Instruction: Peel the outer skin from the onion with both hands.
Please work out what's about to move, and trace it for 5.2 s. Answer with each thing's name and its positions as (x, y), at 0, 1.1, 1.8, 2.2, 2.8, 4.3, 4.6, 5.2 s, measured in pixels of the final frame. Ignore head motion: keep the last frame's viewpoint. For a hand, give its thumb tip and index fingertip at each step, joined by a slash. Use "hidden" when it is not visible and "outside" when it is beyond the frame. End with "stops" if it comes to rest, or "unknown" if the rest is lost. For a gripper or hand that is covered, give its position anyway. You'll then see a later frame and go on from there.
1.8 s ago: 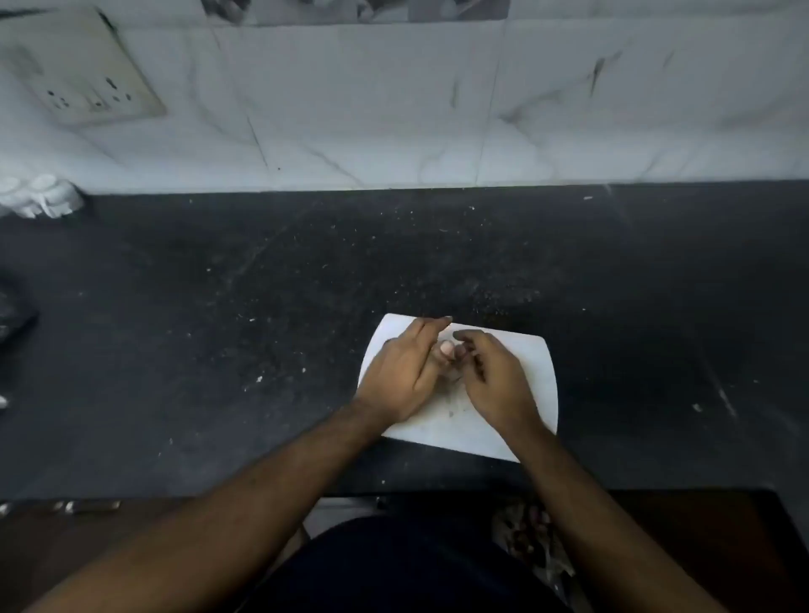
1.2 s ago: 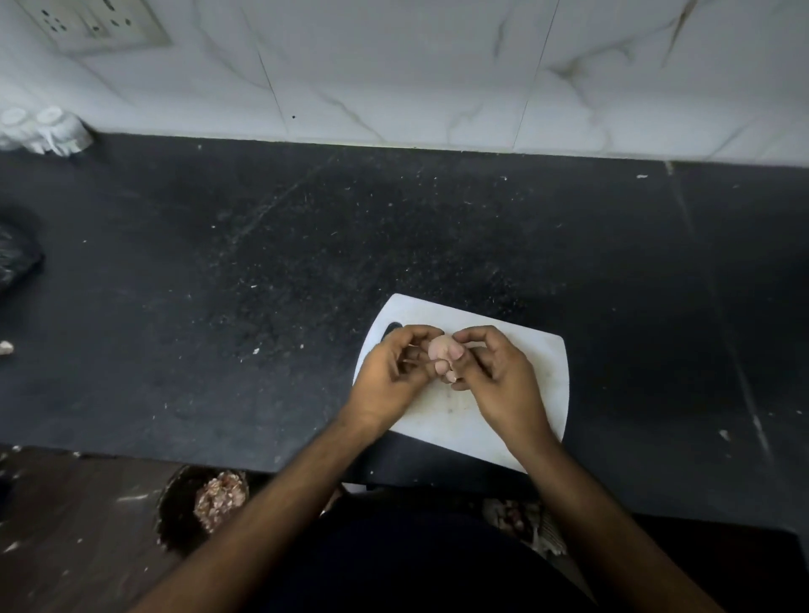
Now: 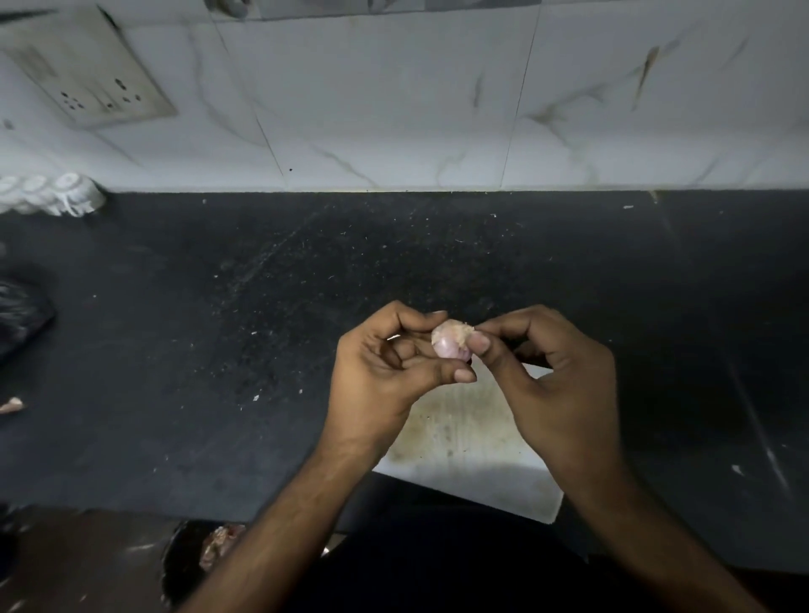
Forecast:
small pink onion: (451, 340) (440, 334) (446, 336) (445, 343) (438, 386) (449, 406) stops
left hand: (467, 373)/(446, 331) (453, 355)/(436, 325) (461, 340)/(431, 340) (466, 343)/(431, 345) (451, 403)/(440, 378) (448, 413)/(454, 393) stops
right hand: (472, 336)/(473, 337) (458, 336)/(456, 326) (461, 338)/(464, 336) (466, 342)/(462, 342) (468, 404)/(460, 392) (464, 403)/(463, 402) (486, 389)/(476, 384) (448, 412)/(451, 396)

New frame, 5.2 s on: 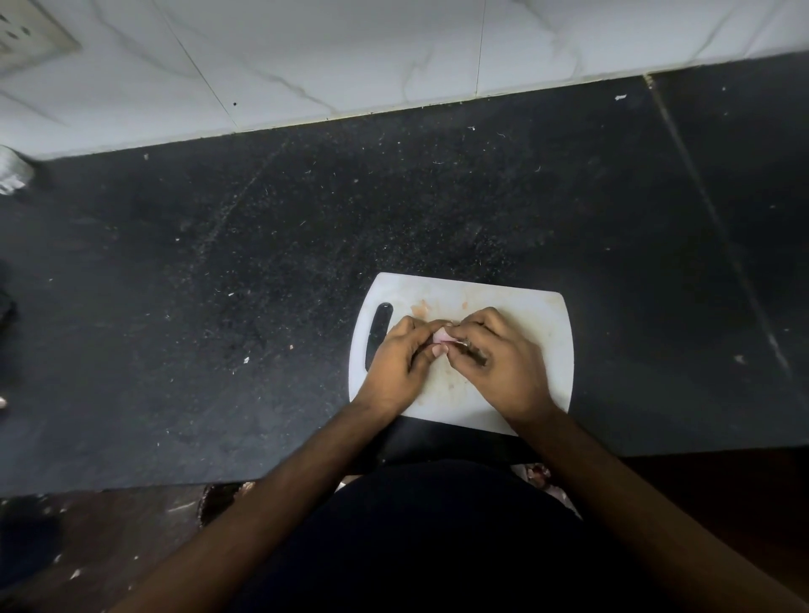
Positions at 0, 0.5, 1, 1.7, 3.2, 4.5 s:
small pink onion: (442, 336) (447, 333) (449, 333) (447, 347) (429, 362) (413, 386)
left hand: (439, 345)/(450, 322) (445, 336)/(452, 318) (449, 342)/(451, 328) (451, 358)/(445, 343) (446, 375)/(426, 350) (437, 400)/(414, 379)
right hand: (446, 345)/(447, 329) (458, 328)/(463, 328) (472, 340)/(469, 329) (467, 352)/(465, 349) (454, 354)/(445, 358) (423, 385)/(421, 381)

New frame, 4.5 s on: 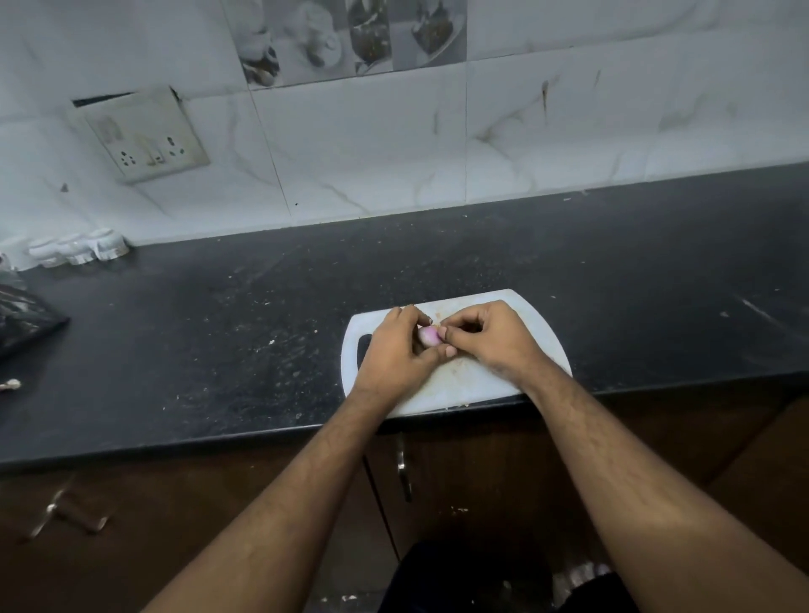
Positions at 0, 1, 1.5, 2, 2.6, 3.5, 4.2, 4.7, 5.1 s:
left hand: (454, 349)/(430, 332) (447, 362)/(425, 344) (443, 354)/(427, 332) (438, 340)/(424, 319) stops
right hand: (439, 331)/(438, 331) (446, 334)/(445, 335) (440, 331)/(438, 328) (445, 329)/(441, 328) (449, 325)/(441, 327) (453, 310)/(444, 316) (454, 321)/(449, 327) (437, 320)/(445, 324) (443, 323)/(447, 330)

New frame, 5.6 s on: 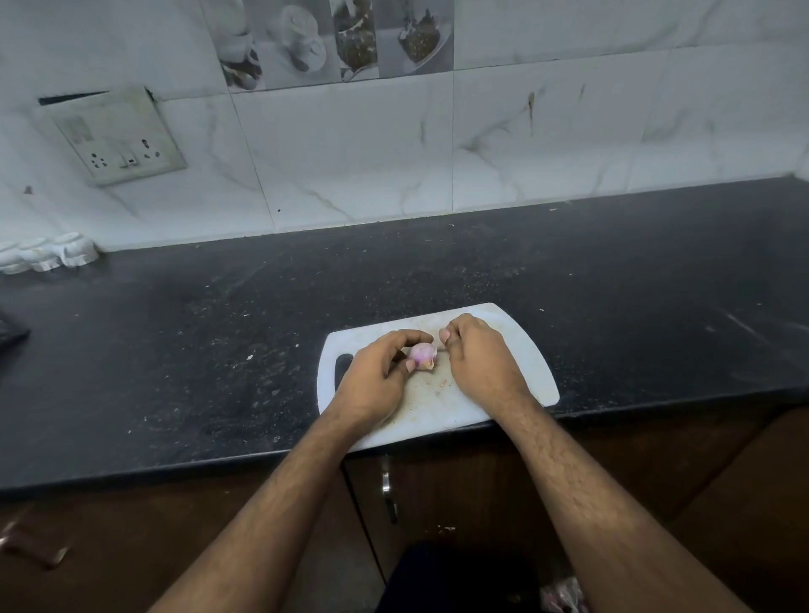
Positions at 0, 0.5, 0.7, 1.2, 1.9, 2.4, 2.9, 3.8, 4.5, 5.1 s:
small pink onion: (423, 355) (419, 354) (418, 352) (420, 354) (420, 354) (420, 359) (418, 354) (408, 343) (415, 354) (422, 350)
left hand: (409, 358)/(428, 341) (416, 355)/(425, 338) (413, 359)/(417, 329) (415, 360)/(427, 337) (410, 362)/(425, 341) (404, 365)/(423, 344) (417, 353)/(421, 347) (401, 345)/(411, 322) (423, 358)/(417, 351) (422, 359)/(416, 351)
right hand: (447, 328)/(447, 335) (424, 338)/(432, 334) (427, 339)/(430, 343) (429, 347)/(432, 349) (440, 341)/(443, 347) (455, 333)/(433, 326) (415, 355)/(413, 339) (436, 334)/(424, 313) (429, 347)/(420, 351) (439, 334)/(442, 362)

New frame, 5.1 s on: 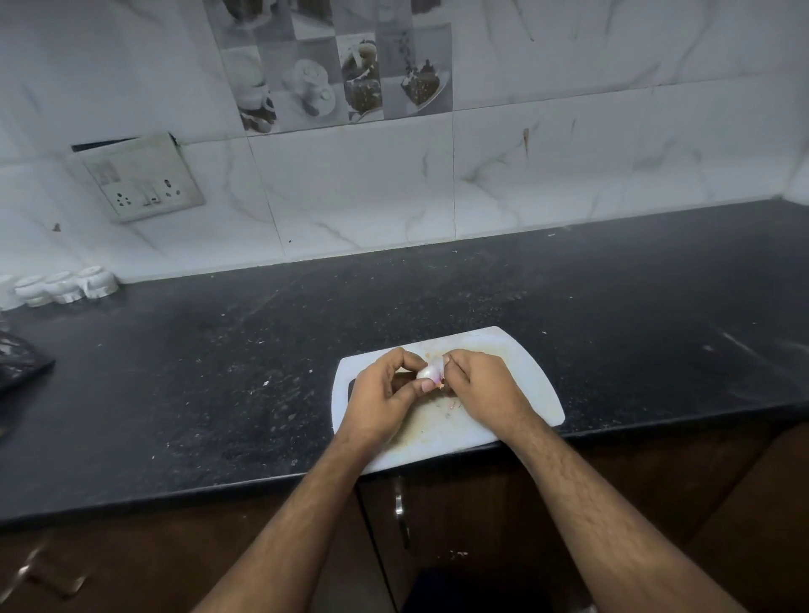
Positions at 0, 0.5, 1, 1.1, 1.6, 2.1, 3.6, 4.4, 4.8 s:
left hand: (431, 382)/(426, 375) (443, 378)/(434, 375) (431, 384)/(427, 369) (432, 377)/(427, 367) (430, 377)/(428, 370) (424, 368)/(428, 364) (426, 387)/(423, 371) (417, 380)/(421, 353) (419, 383)/(427, 357)
right hand: (447, 358)/(450, 385) (443, 360)/(438, 373) (461, 349)/(451, 366) (464, 347)/(451, 361) (472, 346)/(466, 364) (477, 349)/(467, 352) (441, 362)/(436, 370) (427, 374)/(425, 364) (428, 375)/(429, 370)

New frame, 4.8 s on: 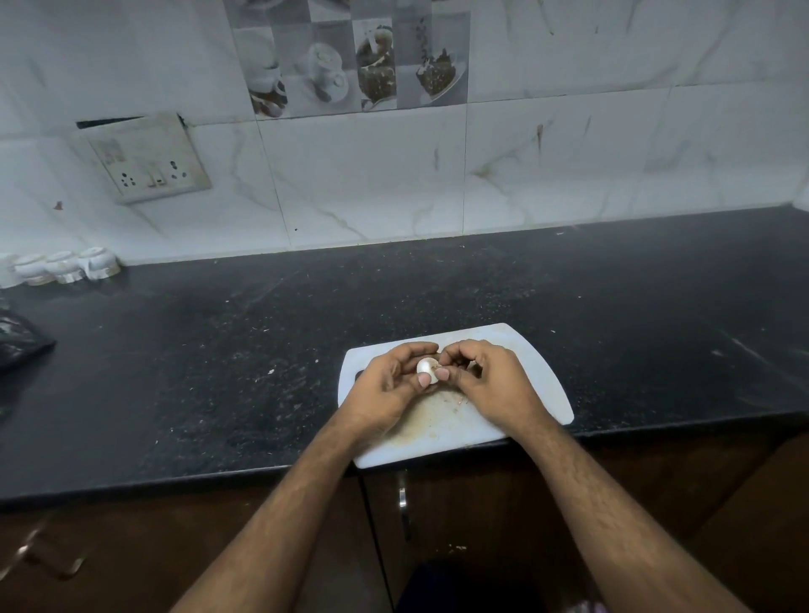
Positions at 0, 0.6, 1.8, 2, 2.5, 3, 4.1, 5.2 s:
left hand: (427, 377)/(436, 352) (414, 361)/(424, 346) (436, 394)/(418, 353) (438, 399)/(420, 360) (437, 402)/(414, 370) (436, 398)/(415, 366) (446, 392)/(440, 369) (445, 387)/(443, 372)
right hand: (437, 370)/(438, 364) (440, 357)/(432, 348) (433, 363)/(433, 361) (426, 378)/(430, 376) (438, 365)/(439, 372) (434, 367)/(439, 374) (435, 365)/(440, 365) (435, 368)/(438, 381)

